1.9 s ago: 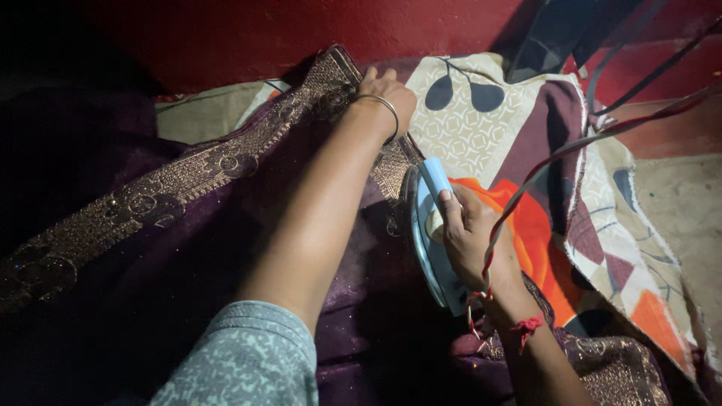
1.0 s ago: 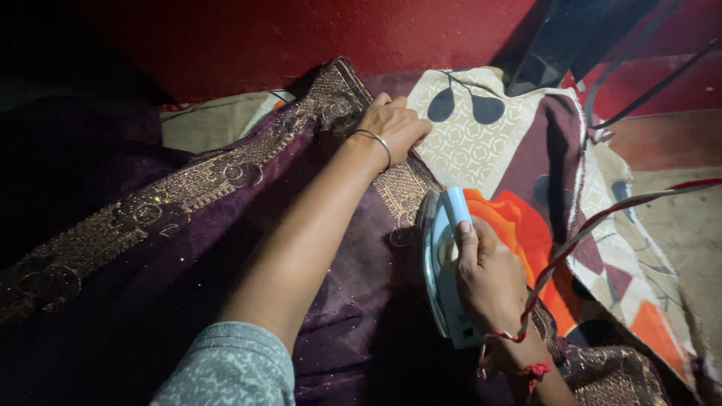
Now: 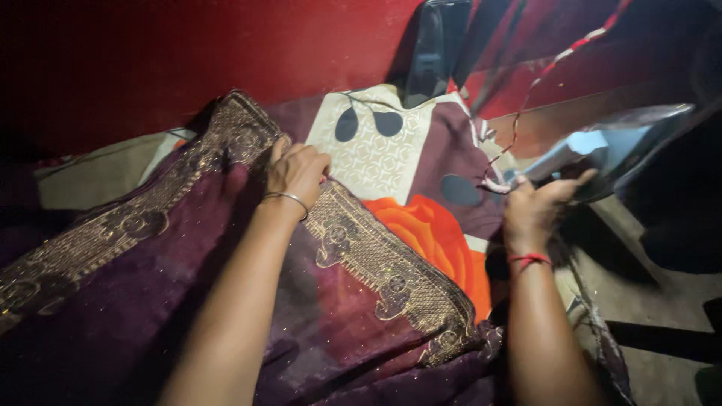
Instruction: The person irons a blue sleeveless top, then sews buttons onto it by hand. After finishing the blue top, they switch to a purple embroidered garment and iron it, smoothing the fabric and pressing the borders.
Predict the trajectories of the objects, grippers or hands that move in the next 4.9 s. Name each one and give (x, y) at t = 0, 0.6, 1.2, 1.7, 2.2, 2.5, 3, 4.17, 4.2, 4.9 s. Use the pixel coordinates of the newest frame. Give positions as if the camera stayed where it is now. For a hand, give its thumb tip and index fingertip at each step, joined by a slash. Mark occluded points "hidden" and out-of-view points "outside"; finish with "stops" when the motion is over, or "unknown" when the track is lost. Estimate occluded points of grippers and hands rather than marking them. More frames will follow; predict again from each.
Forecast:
light blue clothes iron: (598, 156) (570, 174) (520, 169) (520, 169) (579, 152) (567, 134) (550, 113) (465, 136) stops
purple garment with gold embroidered border: (214, 282) (214, 293) (182, 279) (209, 263) (204, 271) (199, 270) (193, 264) (166, 276) (164, 277) (173, 276)
left hand: (318, 172)/(324, 173) (307, 171)/(313, 140) (298, 171)/(298, 161) (303, 166)/(305, 157) (305, 167)/(306, 155) (304, 168)/(306, 156) (304, 167)/(305, 154) (294, 163)/(296, 157) (294, 164)/(296, 157) (296, 149)/(297, 143)
right hand: (525, 177)/(598, 166) (510, 198)/(532, 198) (340, 179)/(348, 163) (653, 160)/(675, 156) (598, 143)/(605, 135) (508, 151)/(526, 153) (501, 143)/(524, 140) (311, 179)/(317, 175) (311, 179)/(318, 176) (320, 172)/(325, 168)

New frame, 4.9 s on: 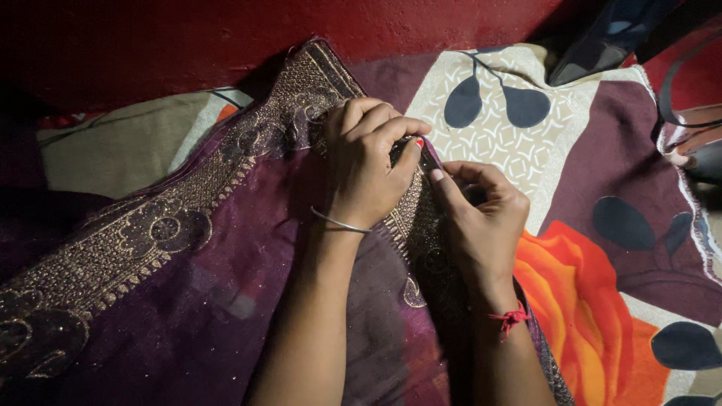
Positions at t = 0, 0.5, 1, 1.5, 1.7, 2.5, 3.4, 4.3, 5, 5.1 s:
purple garment with gold embroidered border: (254, 282) (253, 279) (255, 283) (256, 281) (258, 276) (259, 271) (258, 281) (259, 282) (279, 275) (280, 275)
left hand: (421, 140)/(424, 132) (423, 152)/(412, 147) (406, 145)/(410, 140) (388, 139)/(407, 137) (394, 139)/(401, 127) (406, 153)/(419, 143) (384, 158)/(400, 150) (378, 138)/(367, 73) (417, 155)/(412, 151) (414, 171)/(422, 161)
right hand: (439, 172)/(445, 166) (441, 171)/(439, 179) (435, 177)/(436, 184) (425, 178)/(434, 170) (432, 176)/(440, 164) (433, 178)/(441, 171) (432, 181)/(446, 177) (439, 178)/(444, 177) (451, 175)/(451, 180) (452, 173)/(451, 179)

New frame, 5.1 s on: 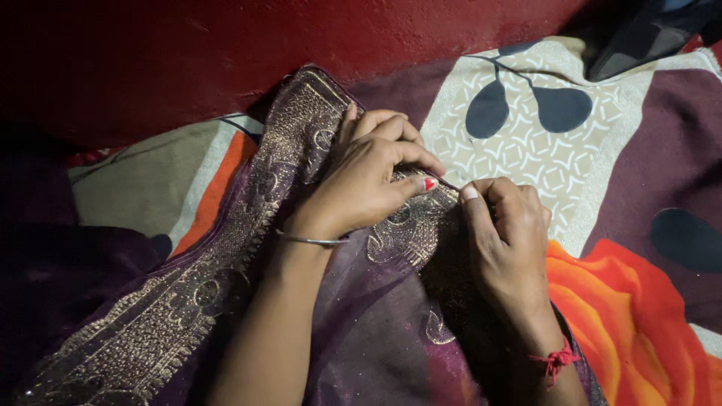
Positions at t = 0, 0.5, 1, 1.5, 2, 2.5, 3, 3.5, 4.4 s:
purple garment with gold embroidered border: (293, 304) (294, 305) (293, 309) (290, 311) (288, 319) (286, 326) (285, 344) (302, 362) (328, 361)
left hand: (426, 190)/(434, 179) (428, 176)/(419, 176) (433, 189)/(418, 177) (411, 141)/(405, 131) (416, 183)/(385, 150) (452, 211)/(386, 140) (465, 212)/(380, 133) (454, 200)/(382, 138) (422, 250)/(432, 210)
right hand: (468, 190)/(469, 195) (459, 201)/(460, 183) (457, 205)/(468, 208) (458, 212)/(481, 220) (458, 220)/(474, 214) (483, 233)/(502, 202) (529, 263)/(546, 217) (505, 333)/(594, 308) (595, 372)/(702, 383)

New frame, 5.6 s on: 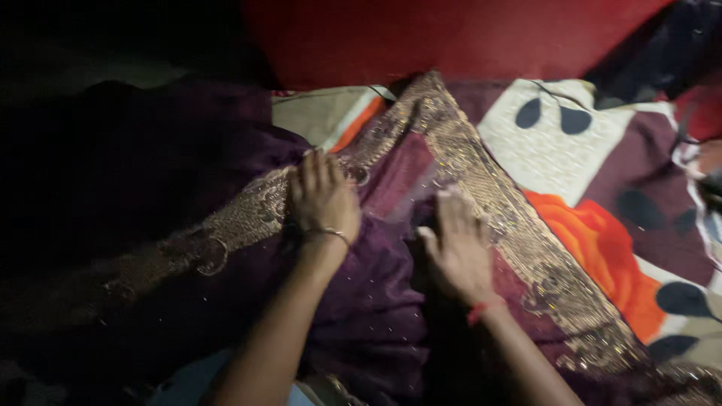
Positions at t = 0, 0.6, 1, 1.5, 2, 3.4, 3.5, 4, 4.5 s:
purple garment with gold embroidered border: (361, 259) (332, 250) (328, 250) (329, 237) (329, 228) (353, 238) (354, 239) (352, 238) (359, 244)
left hand: (353, 182)/(328, 151) (341, 166)/(342, 137) (356, 187)/(321, 147) (356, 152)/(341, 118) (355, 133)/(331, 105) (404, 147)/(398, 115) (407, 148)/(400, 114) (478, 200)/(479, 163) (475, 209)/(475, 174)
right hand: (423, 230)/(447, 193) (394, 188)/(403, 166) (350, 170)/(350, 134) (358, 150)/(358, 117) (367, 118)/(380, 81) (436, 176)/(467, 142) (467, 185)/(502, 153) (468, 236)/(489, 198) (532, 239)/(570, 211)

